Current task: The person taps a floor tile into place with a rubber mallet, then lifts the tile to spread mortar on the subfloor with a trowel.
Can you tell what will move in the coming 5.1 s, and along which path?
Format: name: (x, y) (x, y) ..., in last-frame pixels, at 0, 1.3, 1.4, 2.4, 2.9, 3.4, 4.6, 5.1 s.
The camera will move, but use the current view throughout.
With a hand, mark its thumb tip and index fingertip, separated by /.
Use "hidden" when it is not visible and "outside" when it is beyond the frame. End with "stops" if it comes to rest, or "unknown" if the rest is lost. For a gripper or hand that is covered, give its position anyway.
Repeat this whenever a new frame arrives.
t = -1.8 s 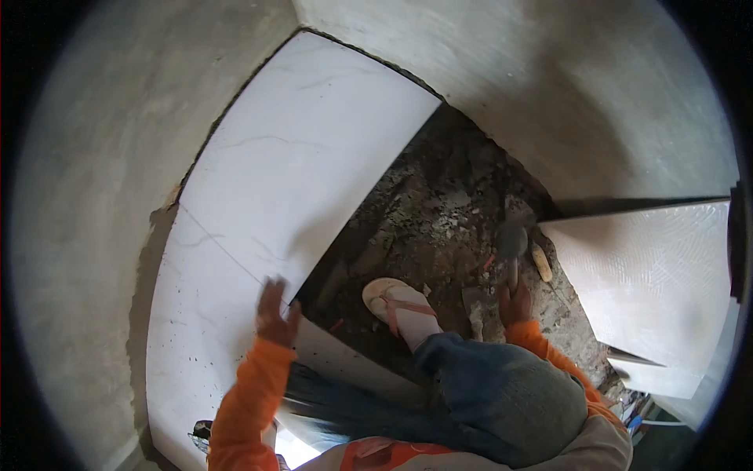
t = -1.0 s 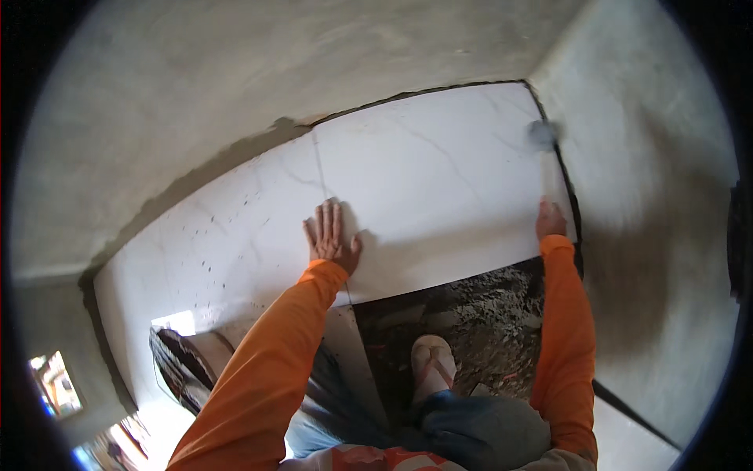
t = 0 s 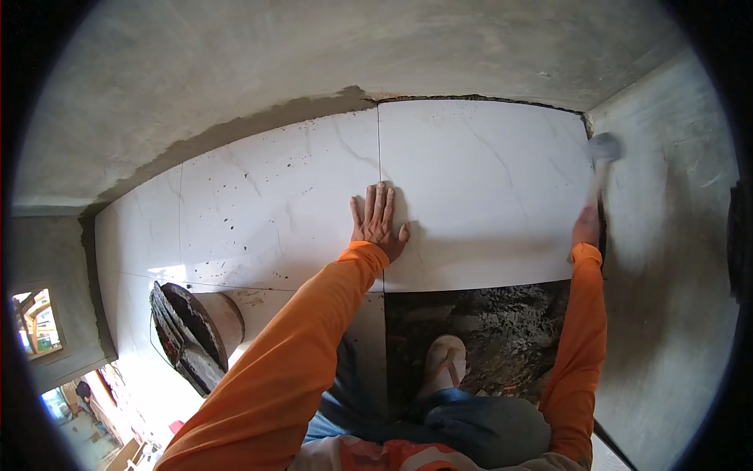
rubber mallet with wooden handle: (602, 159) (635, 158) (598, 149) (585, 163) (572, 159) (591, 132) (615, 162) (619, 183)
right hand: (586, 204)/(587, 213) (595, 190)/(590, 197) (592, 189)/(587, 197) (564, 219)/(561, 225) (558, 214)/(561, 225) (561, 192)/(561, 201) (570, 218)/(555, 225) (564, 221)/(543, 228)

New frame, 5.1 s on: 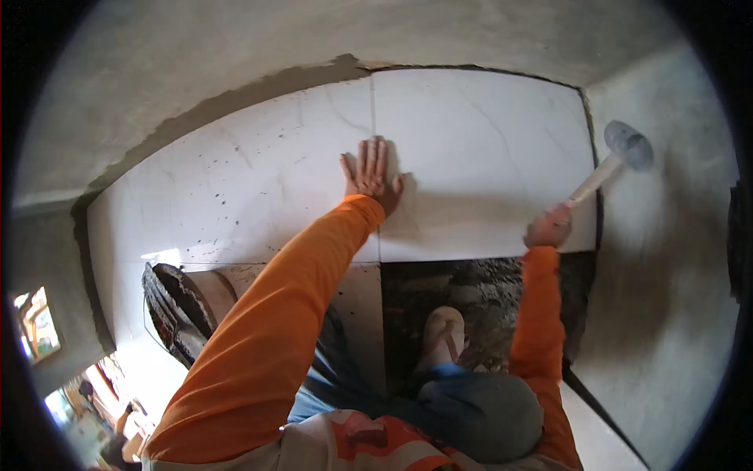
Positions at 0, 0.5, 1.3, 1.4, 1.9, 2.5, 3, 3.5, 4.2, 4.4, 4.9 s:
rubber mallet with wooden handle: (618, 158) (608, 144) (568, 133) (616, 131) (588, 133) (556, 297) (554, 283) (562, 281) (566, 296) stops
right hand: (562, 193)/(541, 200) (556, 181)/(542, 196) (558, 174)/(544, 192) (564, 176)/(545, 191) (556, 192)/(539, 214) (564, 292)/(548, 286) (556, 277)/(547, 266) (567, 273)/(552, 263) (565, 284)/(563, 281) (563, 279)/(559, 276) (560, 278)/(559, 281)

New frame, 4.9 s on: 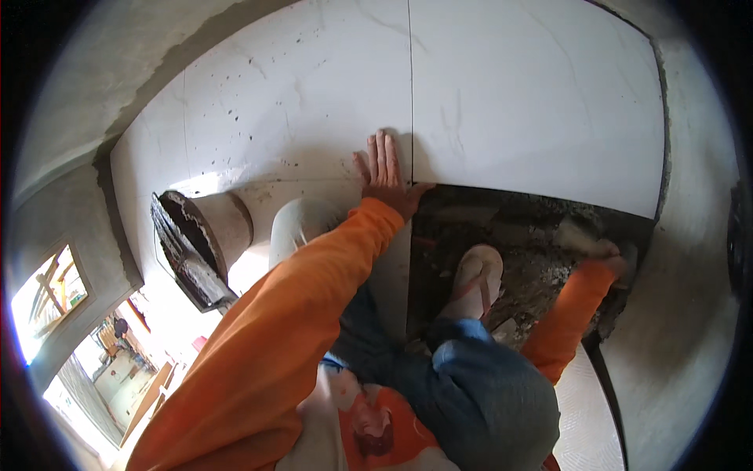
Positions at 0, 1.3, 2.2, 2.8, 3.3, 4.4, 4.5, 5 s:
rubber mallet with wooden handle: (612, 256) (619, 249) (615, 241) (617, 237) (616, 238) (488, 268) (497, 234) (499, 228)
left hand: (430, 183)/(385, 137) (426, 182)/(381, 136) (422, 182)/(380, 136) (431, 180)/(388, 135) (432, 179)/(388, 134) (439, 181)/(382, 150) (438, 181)/(383, 152) (438, 182)/(387, 154)
right hand: (609, 240)/(608, 243) (619, 237)/(611, 235) (617, 226)/(611, 232) (621, 237)/(614, 244) (615, 233)/(608, 229) (505, 273)/(527, 249) (506, 255)/(528, 233) (505, 239)/(530, 226)

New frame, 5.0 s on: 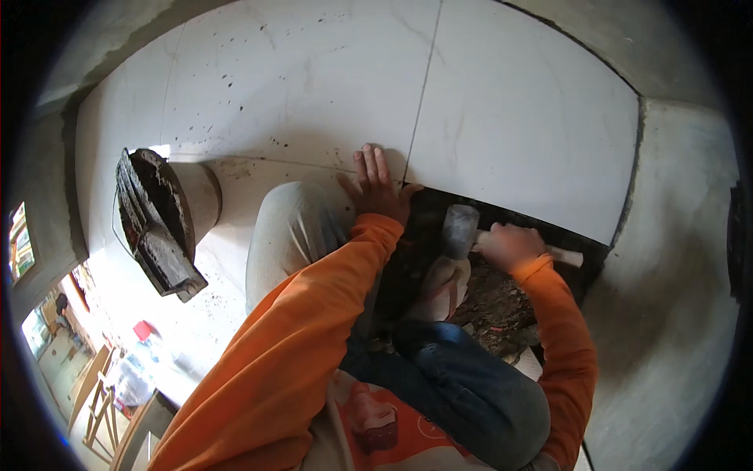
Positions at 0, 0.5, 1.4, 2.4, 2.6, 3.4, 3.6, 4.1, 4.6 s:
rubber mallet with wooden handle: (472, 238) (501, 253) (615, 187) (563, 203) (575, 203) (611, 198) (591, 188) (612, 185) (632, 203)
left hand: (422, 186)/(377, 152) (479, 199)/(498, 210) (436, 116)/(425, 74) (441, 152)/(438, 109) (441, 150)/(437, 107) (433, 146)/(433, 103) (438, 149)/(436, 105) (445, 154)/(441, 109) unknown
right hand: (477, 248)/(500, 239) (475, 280)/(469, 273) (564, 227)/(556, 220) (529, 252)/(524, 250) (542, 249)/(528, 246) (569, 236)/(545, 243) (568, 229)/(541, 237) (579, 234)/(558, 242) (594, 234)/(567, 235)

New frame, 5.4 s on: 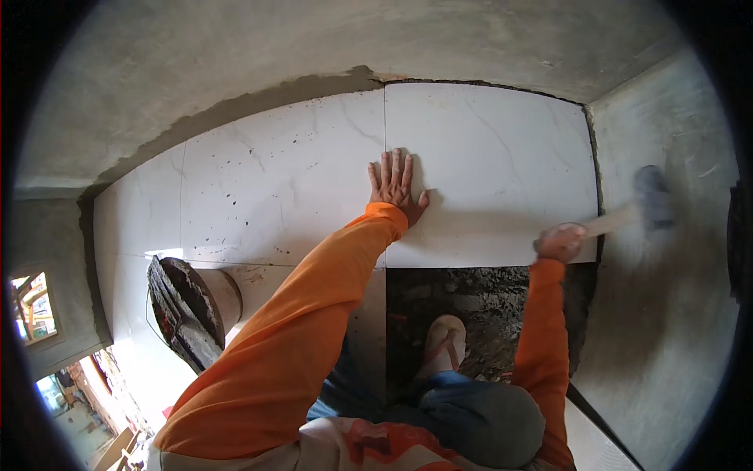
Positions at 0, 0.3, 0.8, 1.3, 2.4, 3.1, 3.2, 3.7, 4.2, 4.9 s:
rubber mallet with wooden handle: (639, 210) (602, 187) (587, 191) (564, 198) (618, 198) (598, 188) (615, 207) (587, 344) (579, 297) (482, 383)
right hand: (579, 231)/(559, 233) (562, 226)/(543, 234) (553, 228)/(536, 247) (555, 233)/(534, 251) (565, 244)/(541, 252) (556, 236)/(539, 250) (567, 253)/(544, 261) (570, 321)/(563, 309) (559, 289)/(543, 287) (502, 398)/(509, 403)

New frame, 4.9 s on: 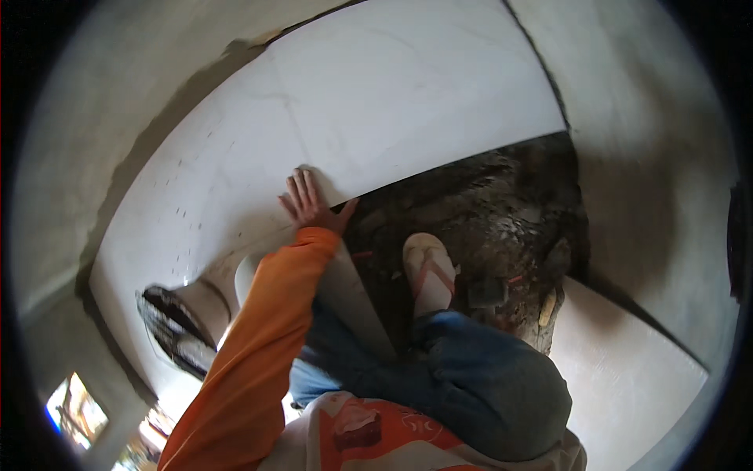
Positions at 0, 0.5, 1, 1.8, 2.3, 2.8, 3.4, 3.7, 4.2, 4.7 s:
rubber mallet with wooden handle: (488, 299) (494, 299) (494, 299) (494, 299) (494, 299) (494, 299) (526, 200) (647, 85) (598, 14) (495, 30)
pointed trowel with wooden handle: (555, 277) (560, 274) (497, 190) (577, 143) (579, 228) (536, 300) (536, 300) (536, 300) hidden hidden
left hand: (348, 199)/(307, 172) (350, 224)/(315, 214) (345, 225)/(310, 214) (343, 227)/(309, 215) unknown
right hand: (524, 310)/(534, 312) (550, 297)/(567, 291) (530, 233)/(537, 215) (585, 175)/(590, 163) (569, 247)/(579, 249) (509, 322)/(523, 324) (535, 246)/(529, 252) (626, 167)/(607, 157) (542, 91)/(519, 89) (515, 80)/(518, 94)

